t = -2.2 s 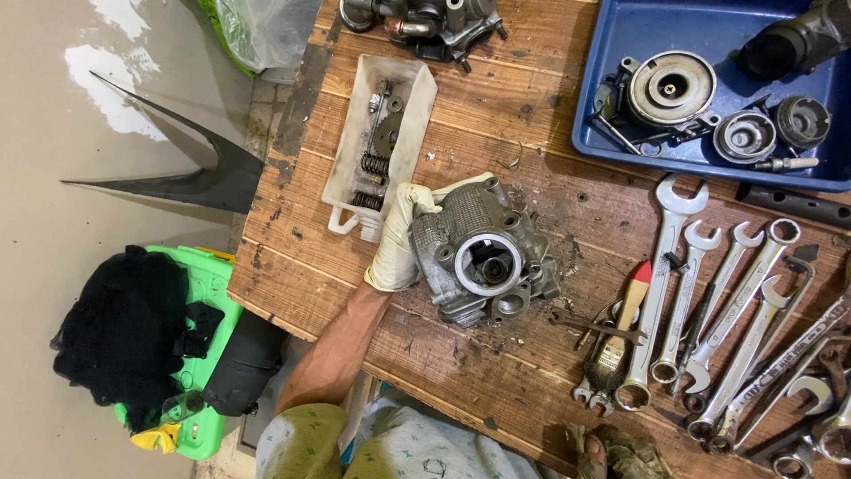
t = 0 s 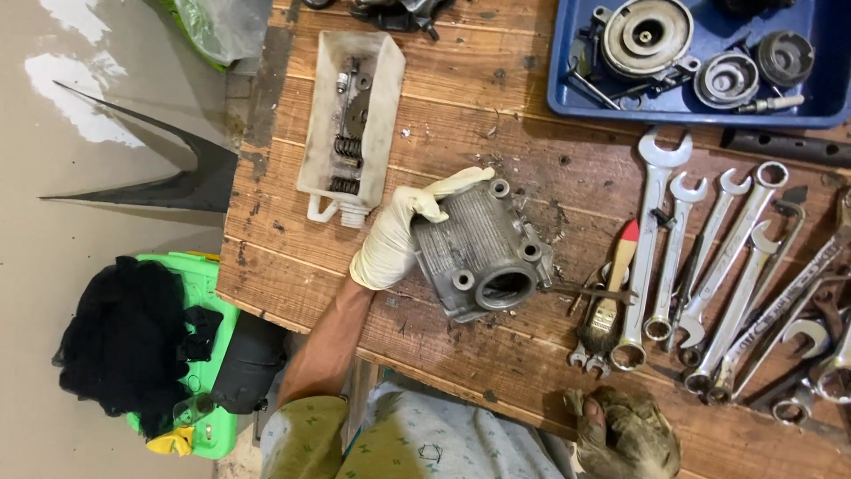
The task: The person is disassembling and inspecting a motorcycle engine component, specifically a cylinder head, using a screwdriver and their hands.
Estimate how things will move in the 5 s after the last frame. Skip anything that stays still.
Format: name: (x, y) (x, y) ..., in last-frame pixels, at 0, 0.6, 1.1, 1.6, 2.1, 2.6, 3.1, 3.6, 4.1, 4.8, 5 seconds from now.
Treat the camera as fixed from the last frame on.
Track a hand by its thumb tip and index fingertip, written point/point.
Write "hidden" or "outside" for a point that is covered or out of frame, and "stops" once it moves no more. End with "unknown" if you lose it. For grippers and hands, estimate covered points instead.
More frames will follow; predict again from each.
grey finned cylinder head with round bearing opening: (479, 250) (482, 272) (480, 274) (477, 266) (487, 267) (491, 262) (493, 234) (503, 218) (499, 204) (502, 214) (499, 235)
left hand: (445, 217)/(436, 232) (445, 246)/(471, 218) (454, 253)/(439, 262) (447, 260)/(446, 210) (450, 247)/(444, 217) (445, 247)/(466, 237) (429, 248)/(411, 166) (456, 307)/(459, 163) (493, 275)/(442, 150) (479, 260)/(449, 166) (476, 258)/(460, 177)
right hand: (602, 395)/(591, 403) (593, 400)/(586, 404) (480, 351)/(546, 316) (443, 315)/(534, 272) (461, 327)/(563, 247) (537, 263)/(551, 194) (510, 222)/(530, 186) (526, 225)/(543, 182) (585, 187)/(568, 177) (627, 290)/(641, 284) (619, 324)/(637, 322)

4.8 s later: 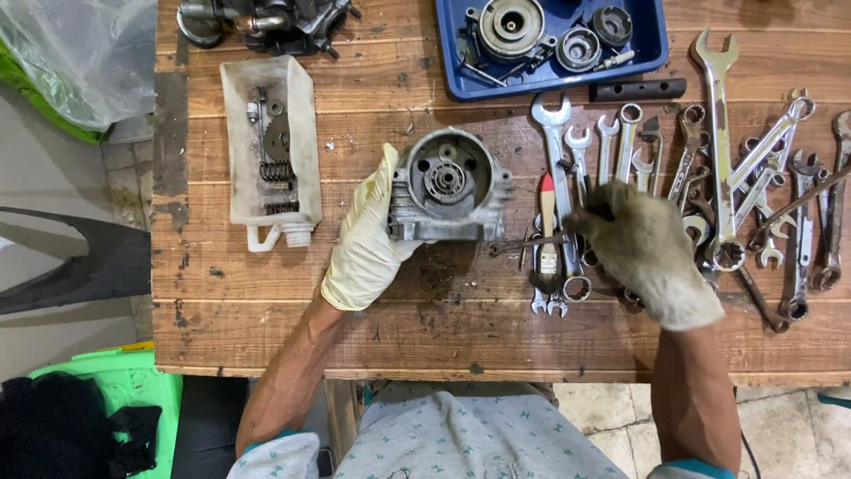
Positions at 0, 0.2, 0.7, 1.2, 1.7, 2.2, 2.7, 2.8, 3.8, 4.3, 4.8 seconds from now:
grey finned cylinder head with round bearing opening: (448, 189) (451, 208) (454, 220) stops
steel combination wrench: (624, 166) (624, 166) (624, 166) (624, 166) (625, 141) (618, 137) (679, 199) (686, 205) (584, 255) (575, 251) (580, 281)
left hand: (438, 238)/(390, 156) (436, 236)/(404, 163) (432, 234)/(414, 170) (428, 227)/(412, 166) (430, 232)/(408, 170) (433, 237)/(412, 174) (412, 225)/(408, 174) stops
right hand: (567, 223)/(575, 217) (570, 254)/(582, 250) (583, 187)/(591, 180) (589, 205)/(585, 192) (606, 157)/(608, 162) (619, 150)/(624, 147) (698, 161)/(672, 168) (710, 181)/(702, 180) (573, 237)/(568, 244) (565, 247)/(565, 254) (577, 275)/(547, 248)

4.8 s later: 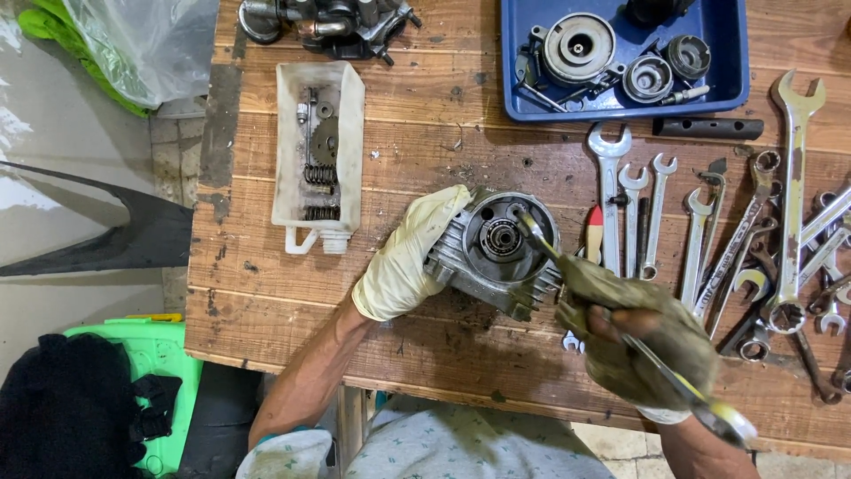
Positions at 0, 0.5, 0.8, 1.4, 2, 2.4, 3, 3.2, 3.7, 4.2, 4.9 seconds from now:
steel combination wrench: (628, 335) (640, 284) (638, 288) (650, 301) (645, 297) (642, 309) (589, 353) (586, 354) (590, 352) (587, 342) (646, 289)
left hand: (457, 250)/(460, 199) (458, 251)/(461, 199) (458, 253)/(461, 200) (458, 251)/(460, 199) (461, 251)/(461, 200) (459, 249)/(459, 198) (475, 295)/(441, 227) stops
right hand: (626, 330)/(596, 298) (692, 293)/(635, 274) (632, 277)/(603, 264) (738, 315)/(652, 301) (715, 312)/(637, 295) (691, 319)/(636, 312) (597, 367)/(571, 302) (597, 370)/(557, 321) (591, 356)/(547, 313) (594, 355)/(548, 301) (717, 323)/(655, 290)

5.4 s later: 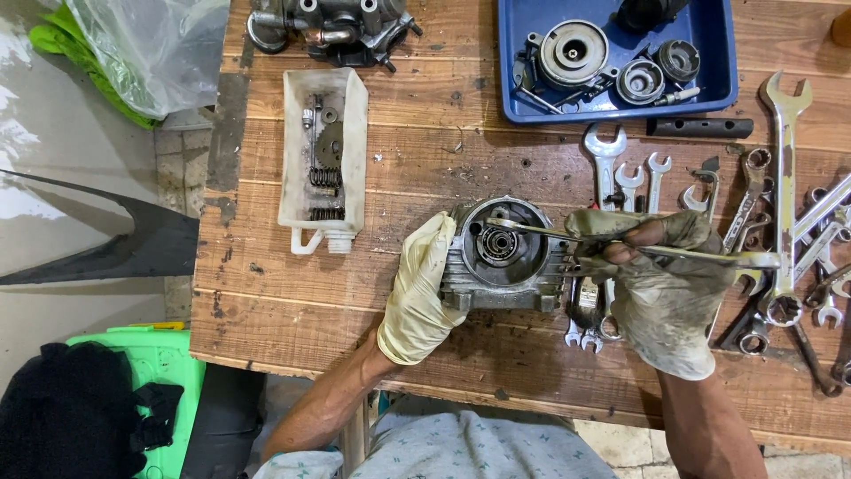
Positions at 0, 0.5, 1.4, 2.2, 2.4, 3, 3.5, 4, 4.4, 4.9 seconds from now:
grey finned cylinder head with round bearing opening: (503, 254) (503, 253) (498, 254) (499, 256) (501, 254) (495, 240) (487, 232) (495, 231) stops
steel combination wrench: (636, 246) (641, 252) (678, 273) (658, 259) (662, 268) stops
left hand: (476, 280)/(447, 223) (473, 278)/(445, 225) (476, 285)/(437, 222) (477, 287)/(440, 224) (476, 285)/(439, 224) (466, 267)/(424, 193) (472, 255)/(428, 174) (451, 267)/(389, 175) (474, 267)/(440, 164) (433, 197)/(421, 137)
right hand: (618, 249)/(645, 241) (646, 251)/(657, 245) (648, 272)/(675, 256) (670, 296)/(658, 265) (631, 338)/(639, 309) (521, 302)/(541, 238) (514, 263)/(531, 205) (523, 254)/(548, 190) (538, 260)/(575, 194) (531, 271)/(569, 197)

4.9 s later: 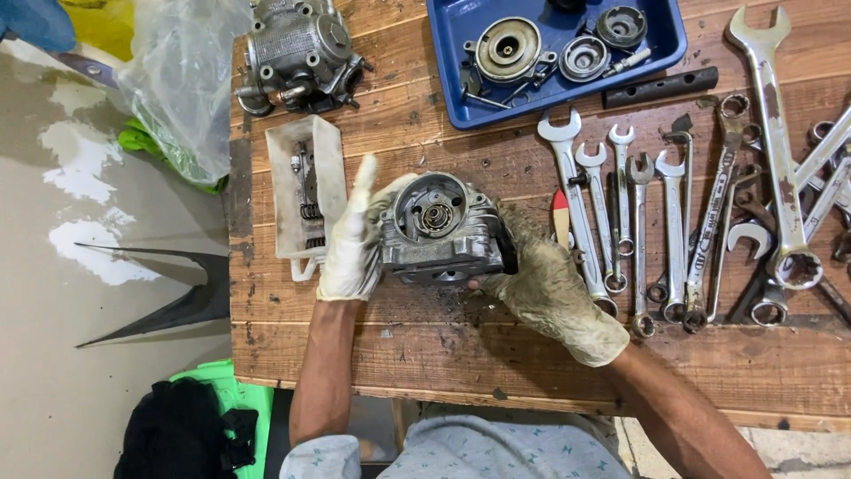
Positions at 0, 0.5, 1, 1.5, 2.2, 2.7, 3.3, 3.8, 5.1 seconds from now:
grey finned cylinder head with round bearing opening: (441, 229) (444, 229) (436, 235) (441, 259) (454, 276) (466, 289) (455, 279) (428, 229) (432, 209)
left hand: (377, 211)/(363, 160) (426, 205)/(430, 176) (413, 219)/(417, 181) (414, 262)/(408, 203) (437, 280)/(411, 224) (441, 305)/(409, 243) (418, 286)/(404, 233) (399, 229)/(369, 193) (397, 223)/(385, 168)
right hand: (476, 264)/(500, 188) (478, 271)/(506, 187) (475, 285)/(503, 191) (464, 299)/(479, 191) (492, 346)/(496, 226) (522, 315)/(527, 275) (535, 297)/(521, 254) (491, 211)/(482, 171) (475, 236)/(496, 179)

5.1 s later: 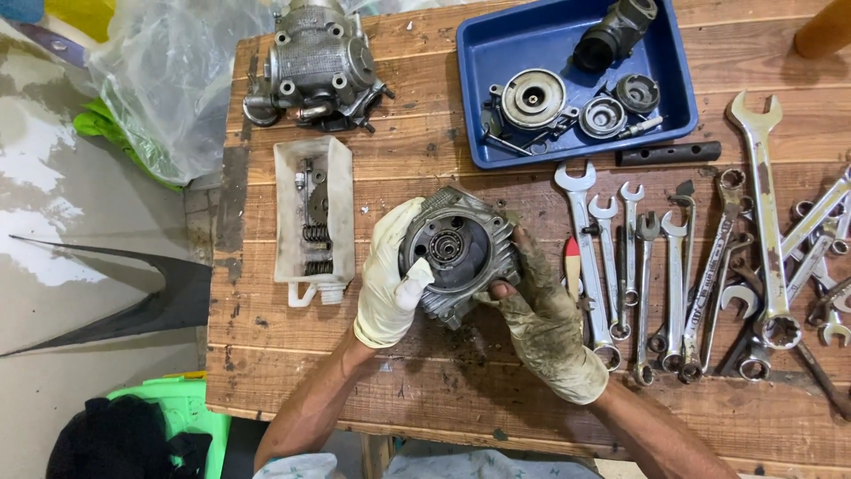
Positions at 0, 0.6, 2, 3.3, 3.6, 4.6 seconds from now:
left hand: (425, 266)/(414, 207) (428, 263)/(414, 207) (432, 273)/(418, 217) (437, 267)/(419, 216) (434, 261)/(419, 213) (419, 244)/(406, 199)
right hand: (496, 281)/(522, 228) (491, 286)/(515, 235) (493, 280)/(516, 231) (498, 296)/(510, 278) (502, 306)/(513, 287) (481, 303)/(489, 299)

